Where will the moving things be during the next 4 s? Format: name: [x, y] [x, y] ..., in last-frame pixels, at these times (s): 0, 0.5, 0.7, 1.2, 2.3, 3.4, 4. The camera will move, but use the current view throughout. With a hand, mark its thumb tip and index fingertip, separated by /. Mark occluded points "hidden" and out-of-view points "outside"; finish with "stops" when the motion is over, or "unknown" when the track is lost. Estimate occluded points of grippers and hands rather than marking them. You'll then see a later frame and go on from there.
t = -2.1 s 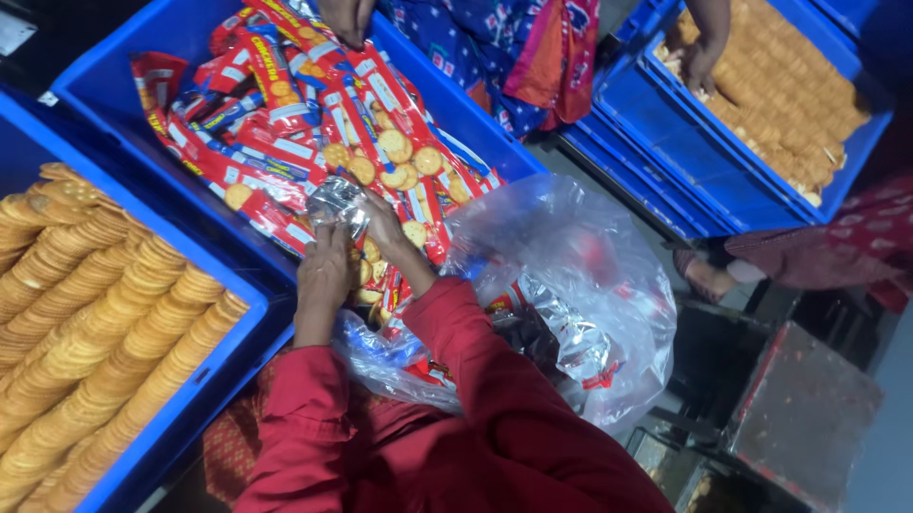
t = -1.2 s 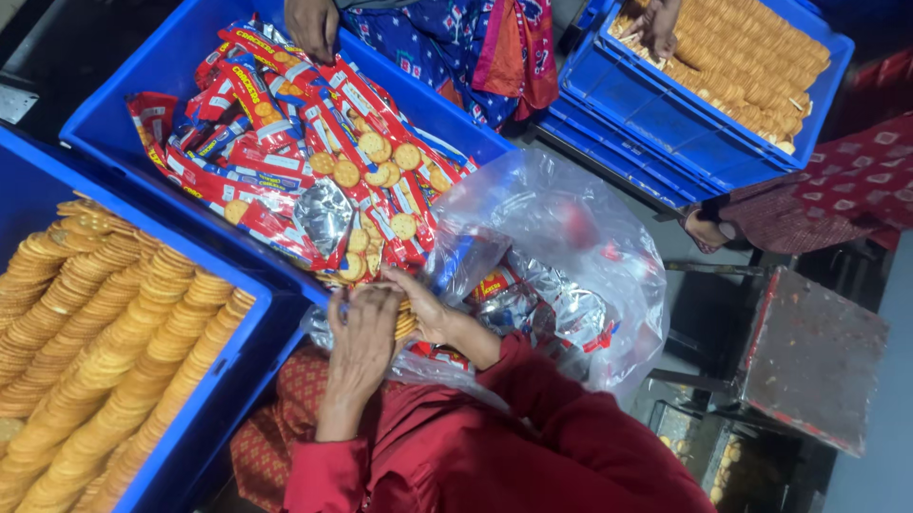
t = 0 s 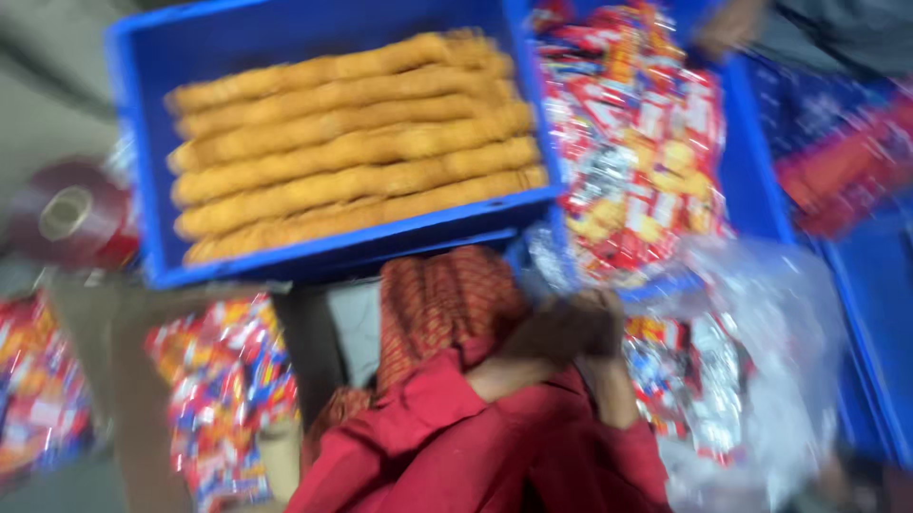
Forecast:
stack of round biscuits: [463, 221] [370, 151] [343, 133] hidden hidden hidden hidden
left hand: [580, 341]/[594, 320] [385, 162]/[350, 139] [353, 137]/[327, 130] [363, 134]/[315, 124] [608, 238]/[602, 230] [585, 241]/[567, 235] [609, 229]/[595, 223]
right hand: [605, 289]/[586, 298] [602, 291]/[573, 288] [607, 301]/[583, 300] [595, 308]/[585, 303] [587, 261]/[600, 251] [587, 254]/[612, 244] [623, 247]/[627, 235]

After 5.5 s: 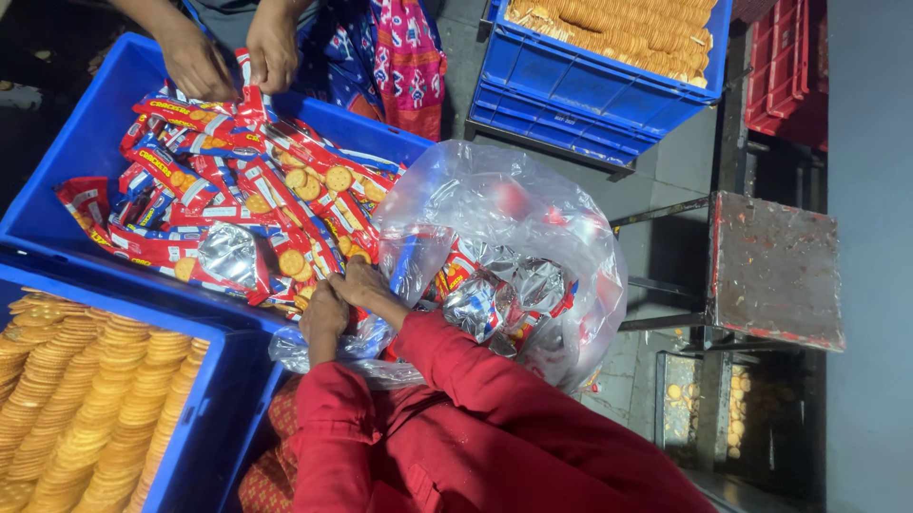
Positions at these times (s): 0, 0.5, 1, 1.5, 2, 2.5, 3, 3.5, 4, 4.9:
stack of round biscuits: hidden hidden hidden hidden [312, 266] [305, 275] [333, 264] [329, 267] [331, 263] [330, 281]
left hand: [339, 285]/[331, 288] [331, 273]/[320, 289] [339, 268]/[317, 271] [332, 255]/[319, 272] [315, 263]/[307, 268] [304, 274]/[303, 273] [316, 276]/[317, 268] [300, 281]/[311, 271] [312, 278]/[315, 268] [323, 283]/[327, 263]
right hand: [333, 274]/[359, 266] [337, 274]/[343, 268] [351, 252]/[346, 249] [350, 255]/[338, 246] [378, 245]/[379, 225] [342, 246]/[334, 225] [343, 251]/[336, 239] [360, 260]/[341, 239] [350, 256]/[338, 242] [328, 227]/[330, 215]

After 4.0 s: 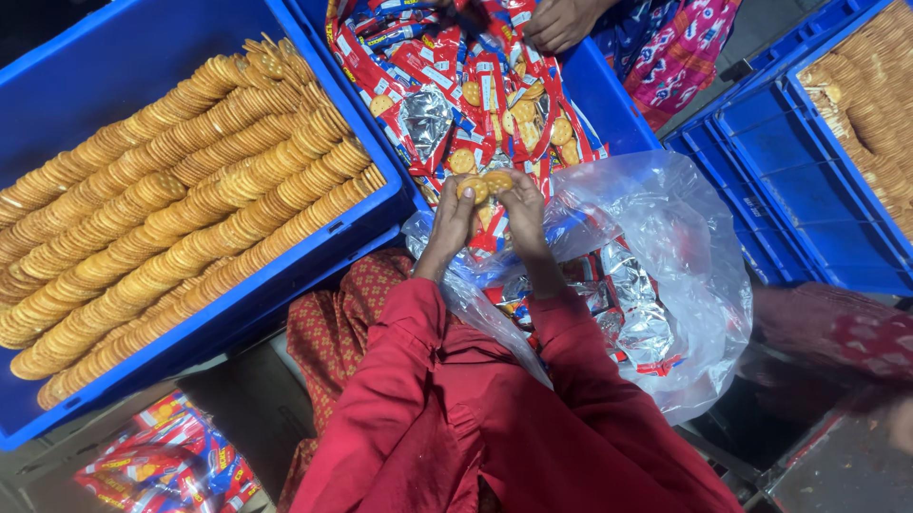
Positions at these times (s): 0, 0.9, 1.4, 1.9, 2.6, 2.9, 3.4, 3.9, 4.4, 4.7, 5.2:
stack of round biscuits: [484, 185] [477, 199] [460, 186] [474, 194] [475, 181] [477, 182] [478, 182] [457, 181] [449, 183] [449, 182] [475, 190]
left hand: [468, 186]/[471, 180] [471, 197]/[484, 183] [466, 197]/[480, 181] [457, 191]/[456, 158] [483, 186]/[470, 162] [481, 185]/[471, 161] [469, 184]/[469, 162] [457, 186]/[452, 167] [453, 184]/[443, 166] [452, 184]/[442, 165] [469, 198]/[462, 177]
right hand: [499, 191]/[497, 173] [494, 156]/[501, 147] [487, 162]/[491, 154] [483, 207]/[483, 198] [504, 197]/[500, 174] [508, 196]/[504, 172] [513, 198]/[508, 172] [553, 196]/[569, 166] [492, 165]/[505, 156] [490, 168]/[503, 158] [497, 180]/[477, 176]

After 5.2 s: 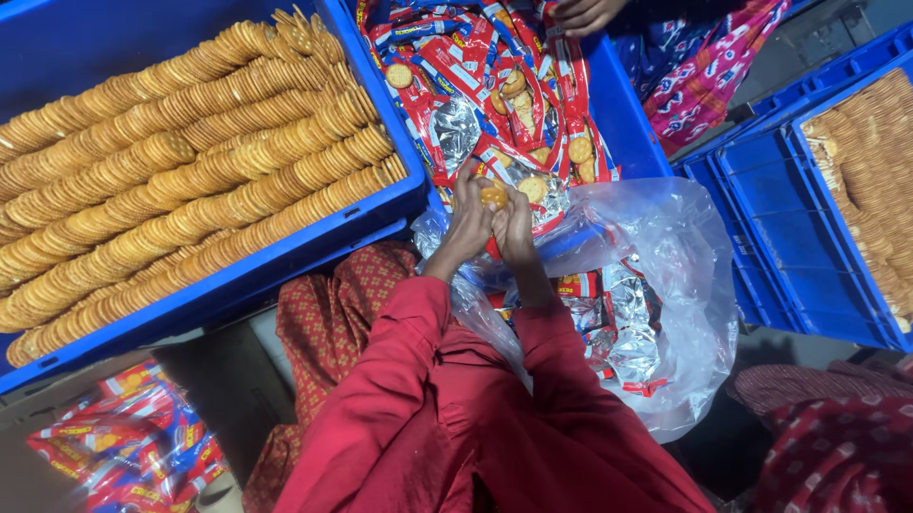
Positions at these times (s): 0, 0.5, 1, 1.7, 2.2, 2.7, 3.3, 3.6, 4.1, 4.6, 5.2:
stack of round biscuits: [492, 195] [482, 189] [480, 191] [495, 213] [380, 170] [239, 118] hidden hidden hidden hidden hidden
long red biscuit wrapper: hidden hidden hidden [527, 167] [527, 167] [527, 167] [527, 167] [527, 167] [520, 158] [505, 144] [549, 122]
left hand: [488, 202]/[484, 180] [482, 202]/[477, 174] [480, 198]/[468, 172] [488, 233]/[486, 203] [496, 255]/[495, 221] [238, 108]/[193, 95] [242, 110]/[173, 94] [270, 162]/[210, 130] [292, 298]/[277, 275] [322, 302]/[313, 280] [400, 277]/[404, 262]
right hand: [514, 188]/[494, 182] [495, 155]/[511, 149] [482, 156]/[507, 147] [516, 194]/[503, 193] [523, 204]/[505, 208] [477, 221]/[489, 207] [489, 220]/[496, 219] [490, 217]/[496, 207] [522, 169]/[530, 172] [523, 159]/[527, 162] [545, 121]/[551, 112]

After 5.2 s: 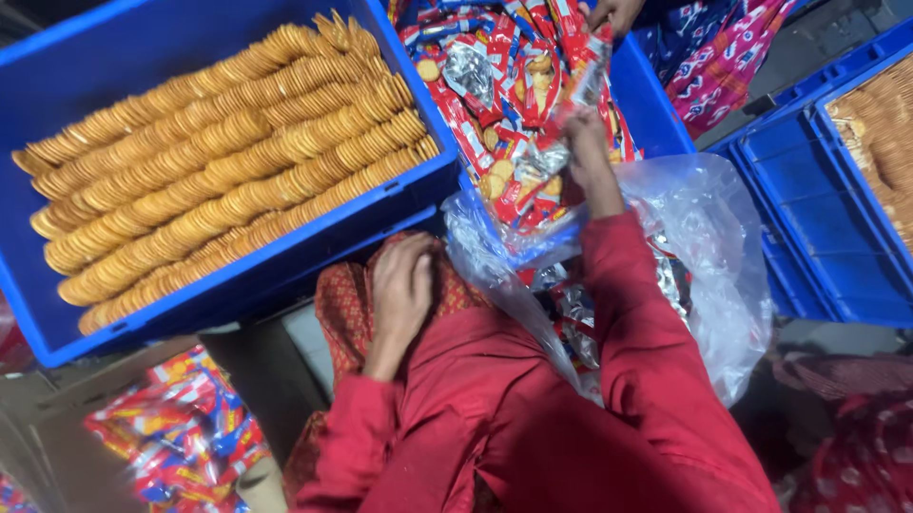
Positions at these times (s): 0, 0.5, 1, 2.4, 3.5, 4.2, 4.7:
long red biscuit wrapper: [568, 114] [578, 144] [572, 165] [584, 157] [611, 302] hidden hidden
opened red biscuit packet: hidden hidden hidden hidden [578, 179] [525, 168] [568, 137]
left hand: [424, 257]/[428, 243] [512, 210]/[512, 205] [516, 193]/[501, 190] [518, 226]/[521, 222] [531, 253]/[534, 217] [539, 236]/[530, 215] [528, 242]/[530, 226]
right hand: [563, 114]/[570, 105] [539, 213]/[536, 209] [555, 188]/[556, 188] [588, 153]/[595, 153] [629, 195]/[636, 194] [558, 171]/[567, 162] [557, 164]/[564, 165]

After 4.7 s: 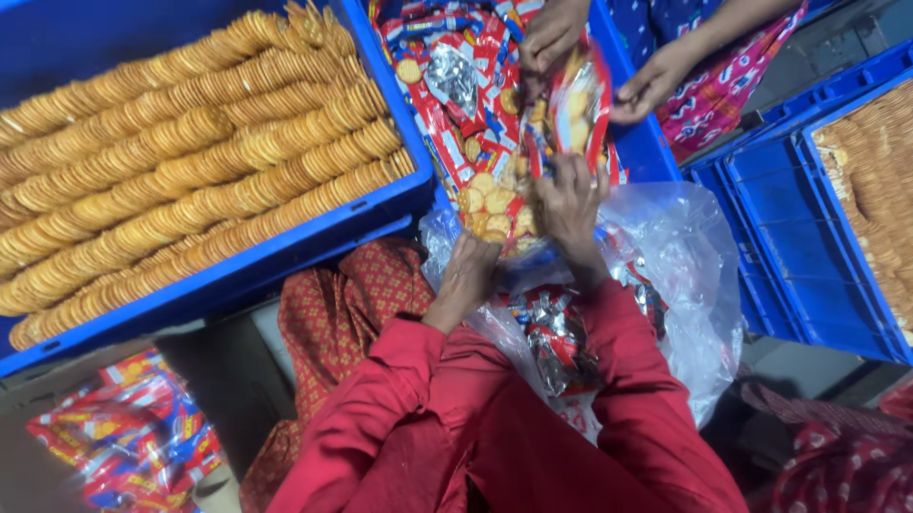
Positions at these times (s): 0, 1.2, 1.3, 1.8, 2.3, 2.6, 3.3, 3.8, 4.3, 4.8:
torn silver foil wrapper: [451, 76] [451, 76] [449, 90] [482, 102] [611, 349] [603, 376] hidden hidden hidden hidden
opened red biscuit packet: [539, 164] [623, 325] [622, 310] hidden hidden hidden hidden hidden hidden hidden
red and blue biscuit wrapper: hidden hidden hidden [555, 174] [646, 374] [625, 341] hidden hidden hidden hidden
split foil biscuit packet: hidden [548, 108] [548, 108] [548, 108] [548, 108] [548, 108] [539, 143] [527, 143] [532, 149] [529, 170]
clear plastic bag of wrappers: [611, 311] [598, 322] [607, 316] [614, 318] [614, 318] [605, 319] [634, 292] stops
left hand: [495, 265]/[498, 249] [466, 135]/[468, 99] [468, 134]/[464, 115] [432, 113]/[449, 101] [580, 323]/[582, 309] [534, 189]/[534, 187] [508, 190]/[498, 189] [504, 202]/[510, 180] [505, 226]/[509, 208] [503, 201]/[497, 181]
right hand: [528, 189]/[536, 190] [647, 341]/[646, 342] [630, 333]/[635, 325] [566, 197]/[575, 187] [653, 393]/[688, 371] [684, 360]/[702, 344] [524, 191]/[550, 182] [539, 189]/[534, 202] [540, 204]/[535, 191] [514, 163]/[551, 140]

